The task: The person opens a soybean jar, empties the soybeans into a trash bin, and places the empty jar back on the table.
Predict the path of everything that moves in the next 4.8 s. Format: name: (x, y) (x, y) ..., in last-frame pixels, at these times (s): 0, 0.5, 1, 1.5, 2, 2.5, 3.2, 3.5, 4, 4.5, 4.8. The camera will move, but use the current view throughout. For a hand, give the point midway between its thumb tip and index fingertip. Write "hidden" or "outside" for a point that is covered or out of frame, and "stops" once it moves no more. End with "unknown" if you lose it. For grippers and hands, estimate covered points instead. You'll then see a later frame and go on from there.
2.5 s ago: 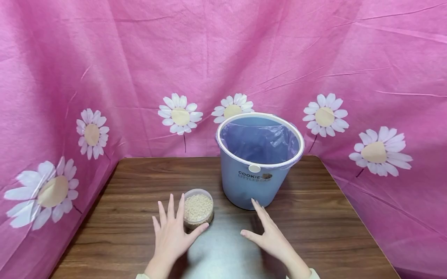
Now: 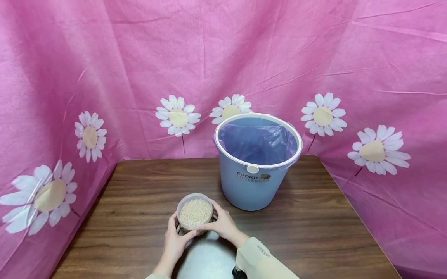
clear plastic jar: (196, 215) (194, 212) (195, 211) (201, 210) (204, 212) (204, 218) (206, 221) (202, 222) (190, 216) (181, 213) (178, 210)
round translucent plastic lid: (195, 210) (194, 207) (194, 207) (201, 205) (204, 206) (204, 211) (205, 213) (209, 207) (221, 197) (224, 197) (220, 204)
left hand: (191, 222) (191, 218) (193, 217) (198, 216) (200, 217) (201, 220) (201, 222) (200, 222) (189, 220) (179, 216) (175, 214)
right hand: (206, 214) (205, 212) (204, 215) (208, 209) (211, 210) (213, 213) (217, 213) (220, 210) (230, 201) (232, 202) (229, 206)

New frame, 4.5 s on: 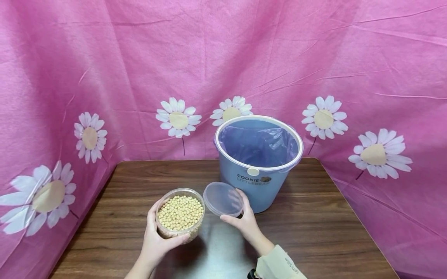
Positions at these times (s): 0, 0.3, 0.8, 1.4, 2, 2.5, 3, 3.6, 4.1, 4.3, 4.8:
clear plastic jar: (180, 215) (177, 212) (179, 209) (180, 200) (182, 191) (181, 180) (181, 173) (181, 170) (184, 166) (184, 164) (187, 157)
round translucent plastic lid: (223, 199) (220, 206) (217, 214) (214, 221) stops
left hand: (178, 219) (174, 216) (177, 213) (177, 204) (181, 193) (179, 182) (179, 174) (179, 171) (182, 166) (183, 163) (185, 155)
right hand: (232, 204) (229, 209) (225, 215) (221, 221) (219, 227) (220, 225) (227, 217) (236, 211) (248, 200) (257, 190) (283, 161)

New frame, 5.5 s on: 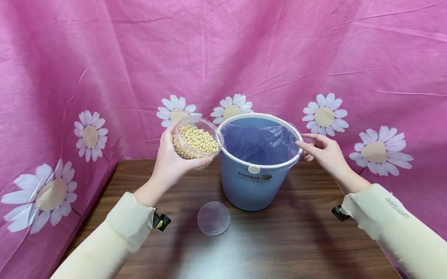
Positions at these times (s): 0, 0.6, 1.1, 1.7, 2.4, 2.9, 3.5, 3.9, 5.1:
clear plastic jar: (197, 141) (204, 131) (207, 126) (212, 124) (213, 123) (214, 122) (215, 122) (216, 122) (219, 122)
left hand: (197, 139) (206, 128) (213, 124) (220, 120) (224, 119) (225, 118) (228, 118) (230, 120) (232, 121)
right hand: (307, 139) (302, 134) (297, 135) stops

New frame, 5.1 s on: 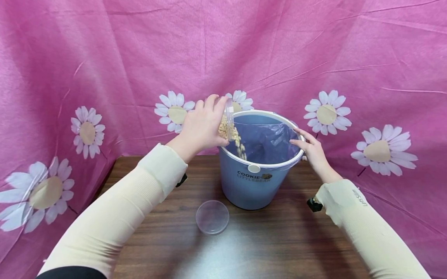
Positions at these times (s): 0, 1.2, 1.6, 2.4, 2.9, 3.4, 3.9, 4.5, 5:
clear plastic jar: (219, 119) (222, 118) (224, 117) (230, 118) (234, 117) (237, 117) (243, 123) (240, 123) (229, 115)
left hand: (232, 119) (233, 119) (235, 118) (239, 119) (243, 118) (246, 114) (254, 123) (250, 122) (238, 117)

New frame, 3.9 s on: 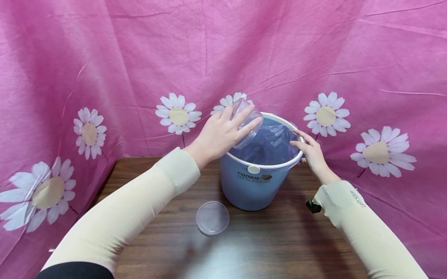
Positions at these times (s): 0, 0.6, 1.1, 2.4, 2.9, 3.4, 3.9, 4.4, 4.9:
clear plastic jar: (244, 124) (240, 124) (230, 116) (211, 123) (205, 135) (199, 151) (191, 167) (189, 180) (187, 189)
left hand: (254, 124) (250, 123) (238, 118) (210, 126) (205, 138) (197, 154) (190, 171) (188, 185) (186, 194)

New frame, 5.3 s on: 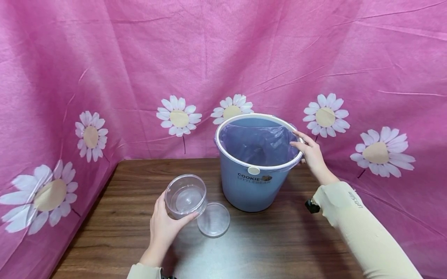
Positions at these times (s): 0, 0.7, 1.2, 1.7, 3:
clear plastic jar: (186, 198) (185, 210) (182, 216) (181, 216) (178, 217)
left hand: (185, 203) (183, 217) (180, 222) (179, 224) (177, 226)

